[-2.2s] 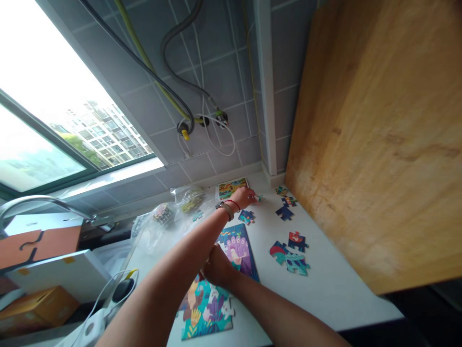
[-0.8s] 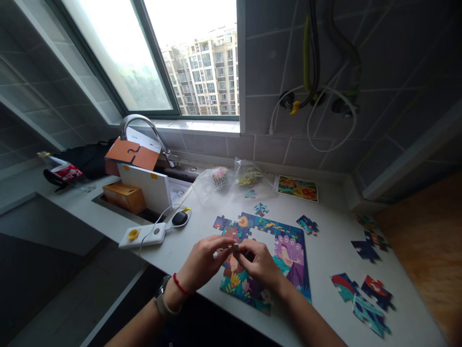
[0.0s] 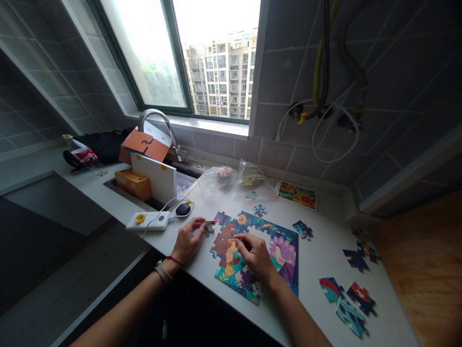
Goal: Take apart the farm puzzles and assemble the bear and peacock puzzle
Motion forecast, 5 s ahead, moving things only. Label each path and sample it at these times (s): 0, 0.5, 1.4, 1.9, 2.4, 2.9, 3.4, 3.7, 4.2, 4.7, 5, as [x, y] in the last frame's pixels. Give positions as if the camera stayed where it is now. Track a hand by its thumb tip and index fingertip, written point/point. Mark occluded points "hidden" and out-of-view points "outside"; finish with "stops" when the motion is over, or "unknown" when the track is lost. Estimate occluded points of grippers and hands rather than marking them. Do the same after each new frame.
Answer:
green and white farm puzzle piece: [209, 227] [234, 249] [378, 274] [365, 264] stops
navy puzzle piece with red figure: [362, 298] [362, 298] [362, 298] [367, 298] [304, 262] [224, 284] [198, 236] [199, 231] [198, 230] [204, 233] [203, 234]
left hand: [206, 224]/[205, 221] [223, 256]/[225, 249] [230, 315]/[241, 318] [218, 328]/[231, 331] [210, 288]/[221, 290] [214, 276]/[212, 283] [192, 236]/[194, 239] [193, 234]/[195, 236] [193, 230]/[195, 234] [201, 237]/[203, 233] [200, 241]/[207, 228]
right hand: [237, 240]/[232, 240] [234, 259]/[230, 241] [366, 277]/[376, 276] [364, 302]/[377, 304] [298, 267]/[310, 267] [211, 282]/[221, 290] [288, 285]/[286, 288] [322, 304]/[317, 302] [320, 312]/[312, 314] stops

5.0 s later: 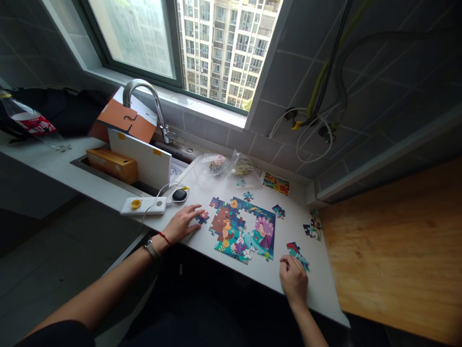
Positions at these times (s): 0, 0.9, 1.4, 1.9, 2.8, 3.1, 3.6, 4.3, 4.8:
navy puzzle piece with red figure: [202, 217] [207, 213] [213, 208] stops
left hand: [200, 223]/[206, 212] [207, 217]/[211, 209] [212, 215]/[217, 212] [209, 218]/[216, 214] [205, 220]/[210, 215] [204, 220]/[209, 214] [232, 204]/[236, 200] [243, 187]/[244, 182] [242, 193]/[243, 188]

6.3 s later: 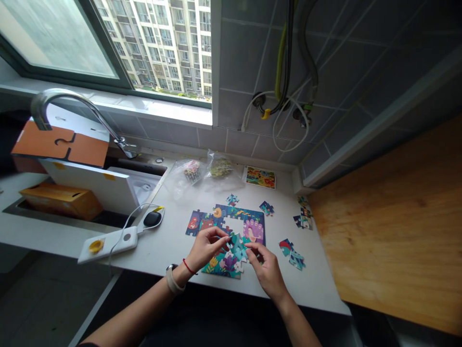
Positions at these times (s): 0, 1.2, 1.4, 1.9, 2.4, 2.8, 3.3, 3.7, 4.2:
teal leaf-patterned puzzle piece: [238, 246] [195, 238] [190, 238] [190, 240] [225, 255] [242, 273] [259, 257] [259, 256] [255, 252]
left hand: [230, 237]/[225, 241] [193, 241]/[194, 234] [185, 244]/[186, 236] [185, 246]/[185, 239] [219, 260]/[215, 251] [237, 278]/[233, 268] [196, 259]/[203, 255] [187, 255]/[193, 246] [187, 254]/[193, 247]
right hand: [247, 250]/[244, 250] [274, 269]/[270, 267] [273, 267]/[270, 260] [275, 267]/[270, 258] [248, 273]/[245, 266] [248, 276]/[247, 282] [264, 261]/[261, 268] [259, 264]/[258, 280] [259, 264]/[256, 263]

